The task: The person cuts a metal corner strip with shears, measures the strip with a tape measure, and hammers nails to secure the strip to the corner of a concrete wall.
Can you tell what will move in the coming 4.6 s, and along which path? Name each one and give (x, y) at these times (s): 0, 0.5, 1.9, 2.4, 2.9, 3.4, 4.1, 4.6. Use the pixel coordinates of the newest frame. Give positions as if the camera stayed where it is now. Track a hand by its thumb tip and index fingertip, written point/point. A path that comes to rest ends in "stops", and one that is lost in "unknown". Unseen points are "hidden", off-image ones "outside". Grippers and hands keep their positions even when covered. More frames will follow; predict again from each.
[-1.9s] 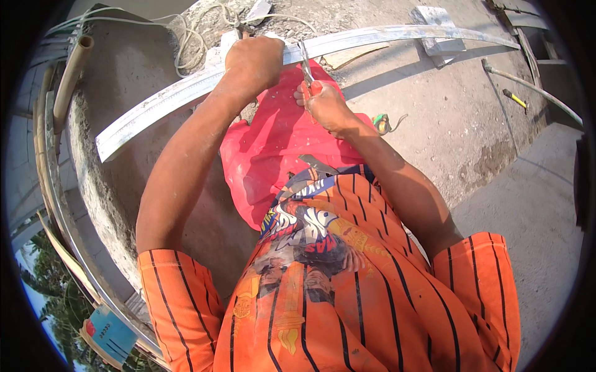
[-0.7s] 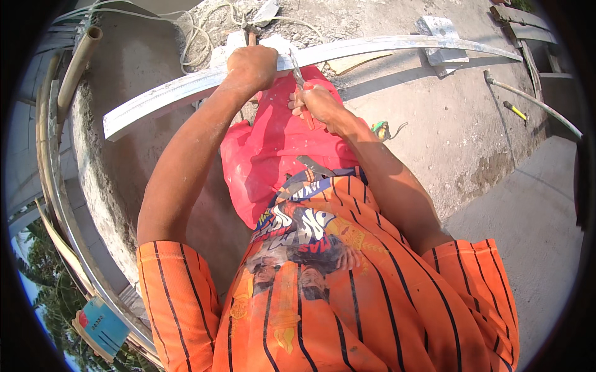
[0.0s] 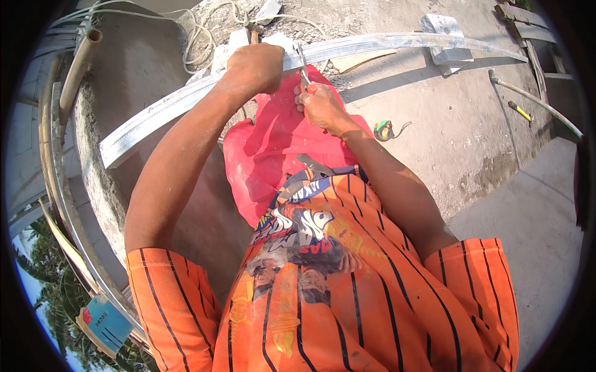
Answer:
red-handled metal shears: (305, 75) (306, 79) (301, 66) (264, 85) (254, 90) (260, 92) (264, 81) (271, 77)
short metal strip: (189, 97) (195, 104) (196, 68) (193, 115) (188, 122) (200, 117) (208, 110) (220, 112)
left hand: (264, 76)/(270, 63) (267, 80)/(272, 68) (211, 80)/(182, 51) (198, 105)/(178, 98) (205, 111)/(186, 101) (214, 108)/(200, 98) (224, 103)/(205, 91) (232, 120)/(225, 92)
right hand: (301, 101)/(302, 102) (297, 97)/(302, 101) (304, 86)/(294, 73) (264, 95)/(259, 77) (266, 94)/(245, 72) (271, 95)/(259, 74) (277, 80)/(271, 69) (281, 77)/(276, 69)

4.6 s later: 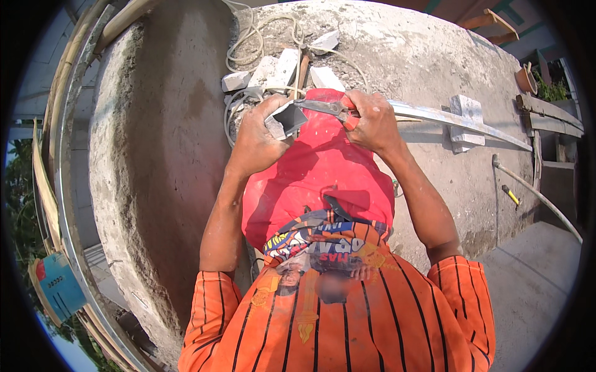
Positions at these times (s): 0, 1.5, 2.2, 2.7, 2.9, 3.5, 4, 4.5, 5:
short metal strip: (282, 122) (288, 115) (294, 119) (289, 123) (290, 126) (293, 129) (292, 131) (294, 136) (284, 151)
left hand: (290, 134)/(295, 106) (296, 125)/(288, 99) (298, 129)/(292, 107) (301, 138)/(301, 114) (302, 144)/(301, 120) (312, 138)/(295, 108) (306, 139)/(299, 105) (305, 153)/(307, 123) (298, 170)/(306, 139)
right hand: (346, 115)/(347, 107) (342, 120)/(348, 108) (339, 114)/(331, 102) (335, 114)/(343, 106) (342, 115)/(346, 106) (342, 119)/(349, 109) (351, 114)/(358, 107) (356, 113)/(358, 107) (333, 128)/(351, 114)

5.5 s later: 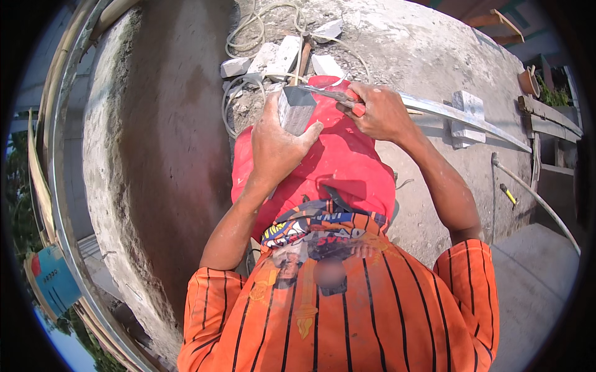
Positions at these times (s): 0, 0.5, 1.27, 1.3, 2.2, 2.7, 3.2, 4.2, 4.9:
red-handled metal shears: (346, 100) (341, 101) (354, 104) (355, 105) (368, 144) (336, 185) stops
short metal strip: (294, 115) (295, 121) (314, 118) (315, 119) (296, 89) (267, 119) (246, 117) (249, 108) (241, 131)
green tape measure: hidden hidden hidden hidden hidden (392, 174) (396, 167) (326, 93) (310, 140)
left hand: (313, 124)/(286, 95) (309, 133)/(307, 105) (327, 132)/(330, 108) (328, 133)/(331, 110) (327, 101)/(318, 81) (188, 73)/(207, 77) (201, 61)/(209, 56) (280, 83)/(269, 55) (222, 88)/(222, 83)
right hand: (345, 109)/(354, 101) (331, 113)/(349, 100) (343, 121)/(358, 111) (344, 122)/(359, 112) (369, 159)/(372, 136) (393, 160)/(403, 144) (389, 164)/(392, 162) (328, 122)/(308, 52) (306, 157)/(298, 128)

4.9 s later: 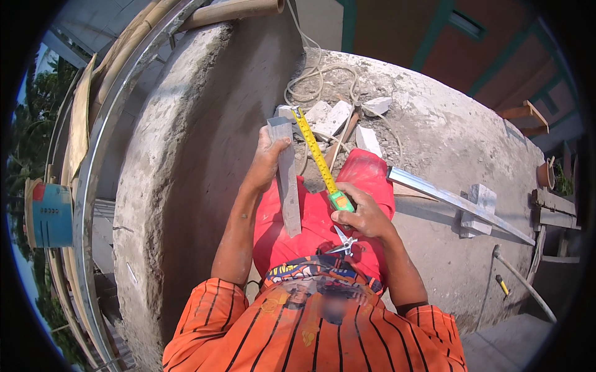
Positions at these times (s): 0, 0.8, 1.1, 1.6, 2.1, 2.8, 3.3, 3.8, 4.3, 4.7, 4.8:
short metal strip: (287, 177) (274, 178) (273, 178) (282, 171) (320, 129) (331, 160) stops
green tape measure: (342, 203) (329, 203) (321, 202) (306, 200) (358, 193) (386, 218) (386, 217) (387, 217) (388, 217) (388, 216) (389, 222)
left hand: (285, 135)/(284, 129) (264, 140)/(279, 143) (261, 140)/(276, 143) (274, 176)/(286, 176) (311, 122)/(331, 121) (310, 149)/(332, 145) (339, 158)/(341, 154) (344, 162)/(344, 157) stops
right hand: (335, 216)/(335, 190) (323, 211)/(317, 192) (314, 212)/(310, 192) (298, 207)/(298, 189) (346, 206)/(364, 173) (375, 231)/(386, 201) stops

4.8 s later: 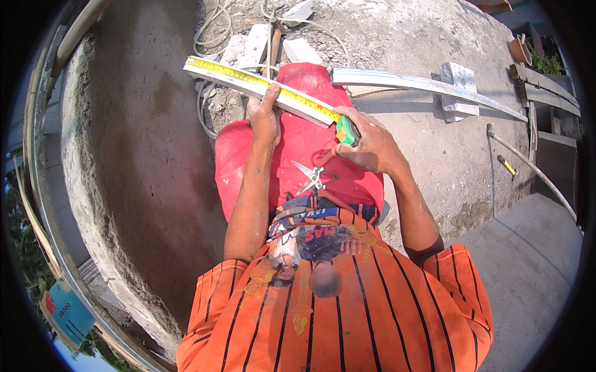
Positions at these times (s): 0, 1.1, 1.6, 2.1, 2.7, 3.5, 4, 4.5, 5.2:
red-handled metal shears: (318, 178) (318, 178) (318, 178) (324, 182) (371, 135) (325, 104) (330, 108) (358, 107) (325, 109)
short metal strip: (259, 91) (239, 88) (241, 96) (237, 95) (207, 93) (220, 158) (225, 147) (197, 121) (115, 121)
green tape measure: (355, 136) (379, 154) hidden hidden hidden (388, 166) (388, 166) hidden hidden
left hand: (275, 87)/(273, 81) (235, 78)/(246, 73) (248, 79)/(253, 80) (251, 78)/(255, 78) (268, 91)/(245, 62) (281, 138)/(242, 123) (280, 138)/(246, 118) (241, 124)/(211, 87) (124, 123)/(157, 94)

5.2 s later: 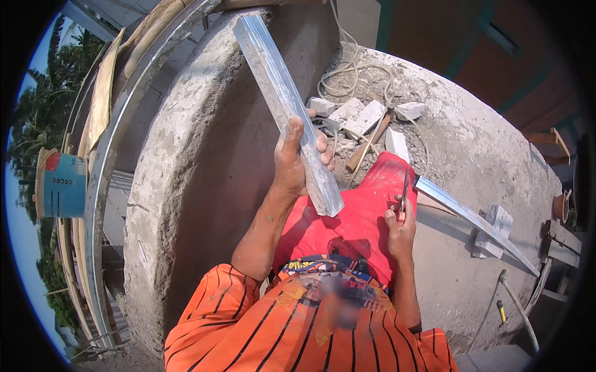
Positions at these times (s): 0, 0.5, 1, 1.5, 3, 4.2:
red-handled metal shears: (403, 203) (394, 199) (392, 202) (384, 137) (154, 123) (146, 111)
short metal strip: (288, 112) (160, 132) (172, 113) (160, 150) stops
left hand: (286, 117)/(315, 116) (163, 153)/(143, 139) (191, 109)/(170, 87) (331, 168)/(330, 150) (59, 180)/(78, 165) (37, 179)/(58, 173)
right hand: (390, 210)/(396, 198) (381, 209)/(393, 192) (379, 210)/(388, 196) (381, 127)/(360, 136) (37, 151)/(58, 157) (45, 157)/(55, 154)

